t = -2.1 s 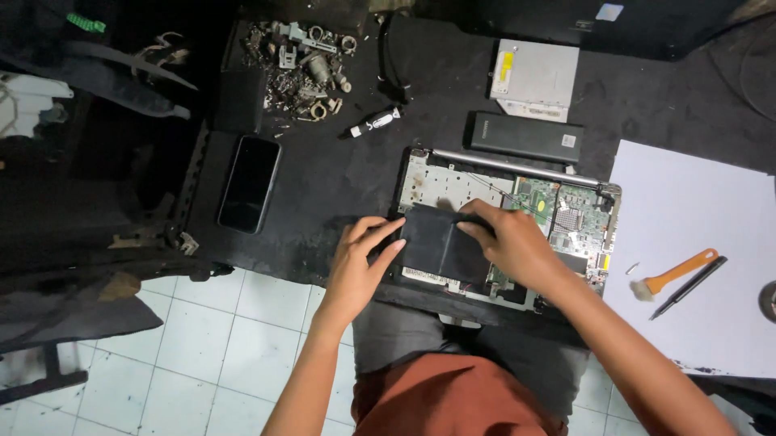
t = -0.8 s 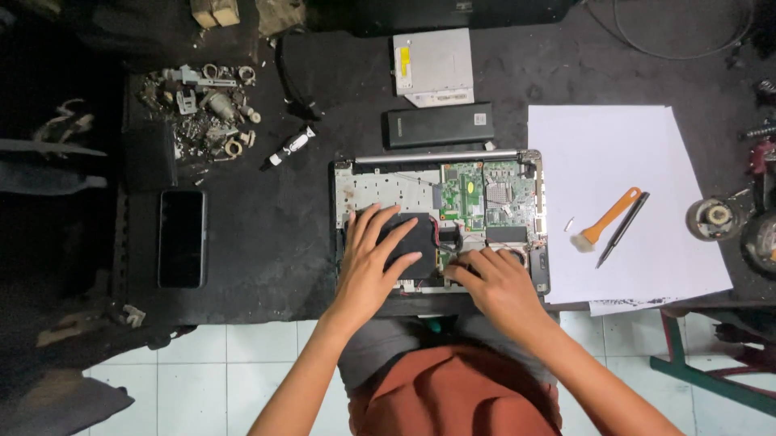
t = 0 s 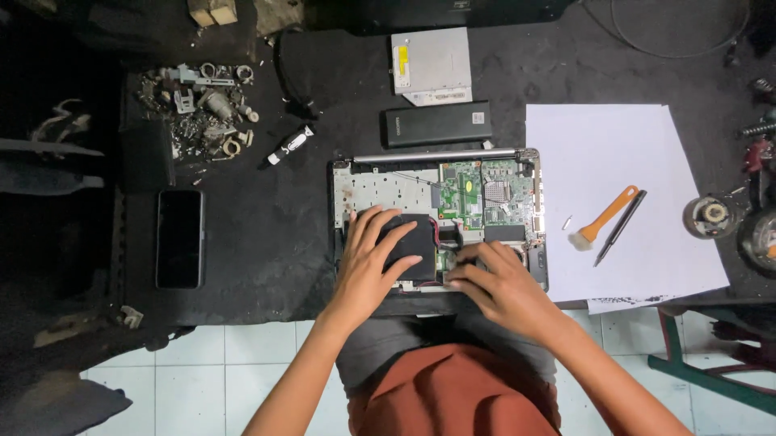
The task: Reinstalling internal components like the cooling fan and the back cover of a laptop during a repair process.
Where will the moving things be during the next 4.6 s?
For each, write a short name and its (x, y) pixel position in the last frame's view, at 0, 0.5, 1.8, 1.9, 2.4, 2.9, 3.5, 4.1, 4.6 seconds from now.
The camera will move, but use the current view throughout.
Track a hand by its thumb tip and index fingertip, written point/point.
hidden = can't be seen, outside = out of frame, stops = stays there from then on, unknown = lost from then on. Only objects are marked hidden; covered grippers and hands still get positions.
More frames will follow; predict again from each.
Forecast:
left hand: (419, 257)/(415, 225) (418, 256)/(416, 226) (420, 255)/(416, 225) (420, 255)/(416, 225) (420, 255)/(417, 225) (419, 254)/(417, 226) (439, 217)/(439, 212) stops
right hand: (453, 280)/(456, 281) (458, 233)/(463, 232) (457, 222)/(460, 228) (457, 223)/(461, 228) (457, 224)/(459, 227) (456, 223)/(458, 225) (464, 214)/(460, 213) stops

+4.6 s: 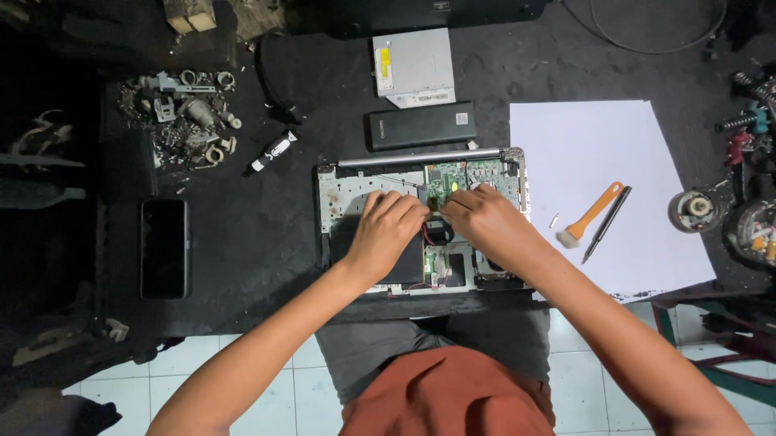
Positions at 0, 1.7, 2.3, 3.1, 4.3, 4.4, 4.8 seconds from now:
black laptop back cover: (432, 15) hidden (572, 68) (430, 234) (427, 226) (422, 221) (429, 228)
left hand: (421, 216)/(423, 215) (420, 247)/(413, 214) (424, 257)/(420, 218) (343, 290)/(308, 255) (347, 289)/(315, 259) (340, 286)/(313, 258) (339, 296)/(319, 274)

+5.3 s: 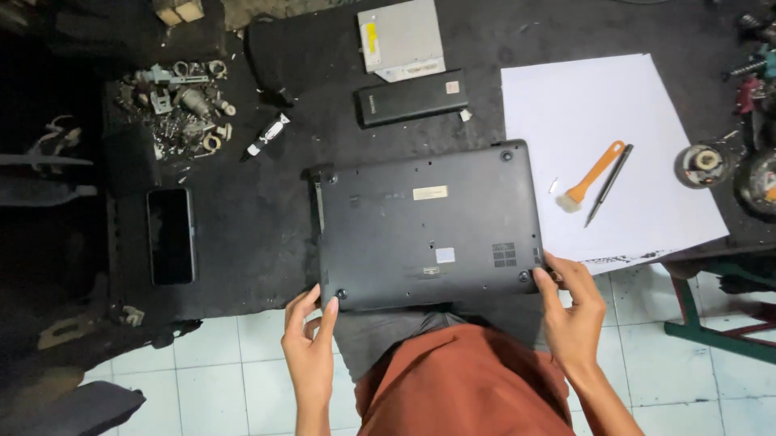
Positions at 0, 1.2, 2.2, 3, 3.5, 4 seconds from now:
black laptop back cover: (429, 228) (428, 234) (434, 261) (429, 241) (429, 247) (425, 225)
laptop body: (429, 230) (428, 234) (434, 261) (430, 241) (429, 246) (425, 225)
left hand: (332, 304)/(322, 287) (330, 304)/(328, 313) (329, 310)/(338, 300) (330, 307)/(318, 298) (323, 291)/(314, 285) (307, 252)/(315, 241)
right hand: (540, 273)/(543, 254) (539, 280)/(539, 291) (552, 249)/(557, 284) (545, 162)/(529, 186) (556, 147)/(558, 185) (537, 136)/(514, 137)

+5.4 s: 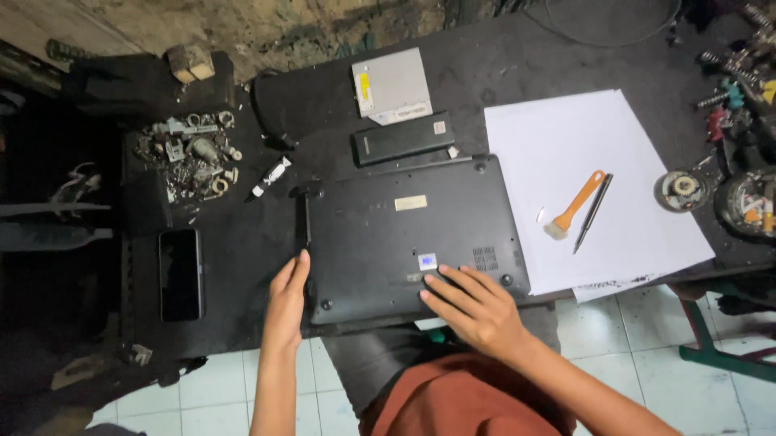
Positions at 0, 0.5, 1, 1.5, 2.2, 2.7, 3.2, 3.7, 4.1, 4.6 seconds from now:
black precision screwdriver: (593, 212) (593, 212) (593, 212) (599, 196) (541, 120) (540, 124) (541, 123) (544, 126) (567, 142) (565, 222)
left hand: (309, 242)/(303, 250) (327, 257)/(309, 253) (343, 259)/(323, 226) (370, 225)/(353, 189) (372, 221)/(354, 188) (371, 222)/(355, 190) stops
right hand: (435, 302)/(423, 294) (432, 295)/(425, 288) (471, 276)/(467, 269) (600, 210)/(609, 223) (527, 130)/(577, 100) (524, 139)/(582, 104) (519, 135)/(581, 101) (520, 141)/(584, 106) (538, 157)/(609, 124) (538, 236)/(608, 206)

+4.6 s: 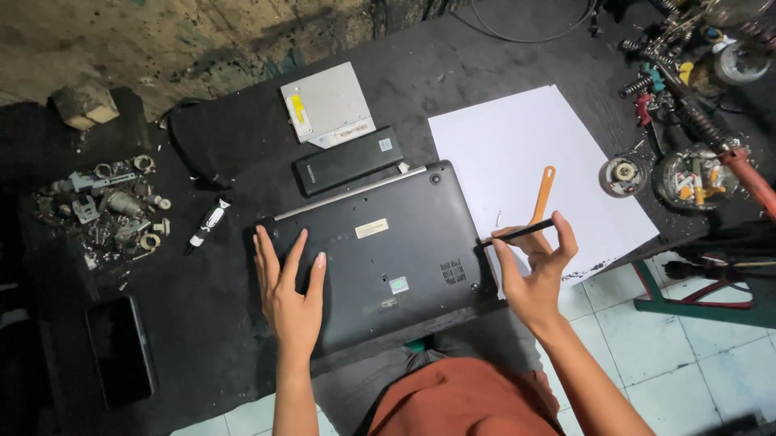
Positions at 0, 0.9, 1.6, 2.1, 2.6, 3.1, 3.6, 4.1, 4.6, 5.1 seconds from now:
black precision screwdriver: (519, 233) (521, 231) (539, 248) (529, 299) (516, 309) (510, 298) (471, 309) (447, 325) (453, 323) (463, 317)
right hand: (495, 245)/(557, 211) (494, 240)/(559, 204) (512, 256)/(584, 223) (499, 297)/(564, 283) (501, 301)/(539, 305) (500, 298)/(533, 279) (456, 308)/(491, 285) (442, 317)/(454, 310) (450, 316)/(464, 310) (456, 317)/(486, 299)

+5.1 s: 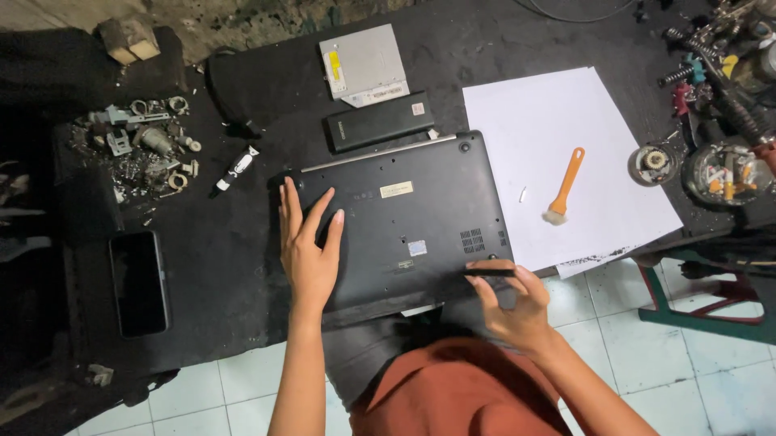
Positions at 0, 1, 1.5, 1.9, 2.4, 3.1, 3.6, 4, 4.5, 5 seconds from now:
black precision screwdriver: (489, 272) (408, 241) (403, 239) (420, 183) (405, 137) (412, 123) (410, 127) (405, 130) (324, 135) (315, 168)
left hand: (341, 215)/(331, 191) (339, 250)/(317, 191) (326, 276)/(313, 191) (325, 276)/(311, 193) (322, 278)/(325, 190) (322, 276)/(326, 190) (320, 276)/(325, 193) (322, 276)/(320, 192) (321, 277)/(319, 203) (320, 275)/(317, 203)
right hand: (475, 282)/(512, 260) (406, 247)/(406, 233) (409, 249)/(401, 243) (404, 195)/(430, 156) (402, 155)/(420, 112) (401, 142)/(430, 89) (403, 144)/(425, 92) (396, 146)/(423, 97) (320, 158)/(328, 104) (314, 179)/(300, 154)

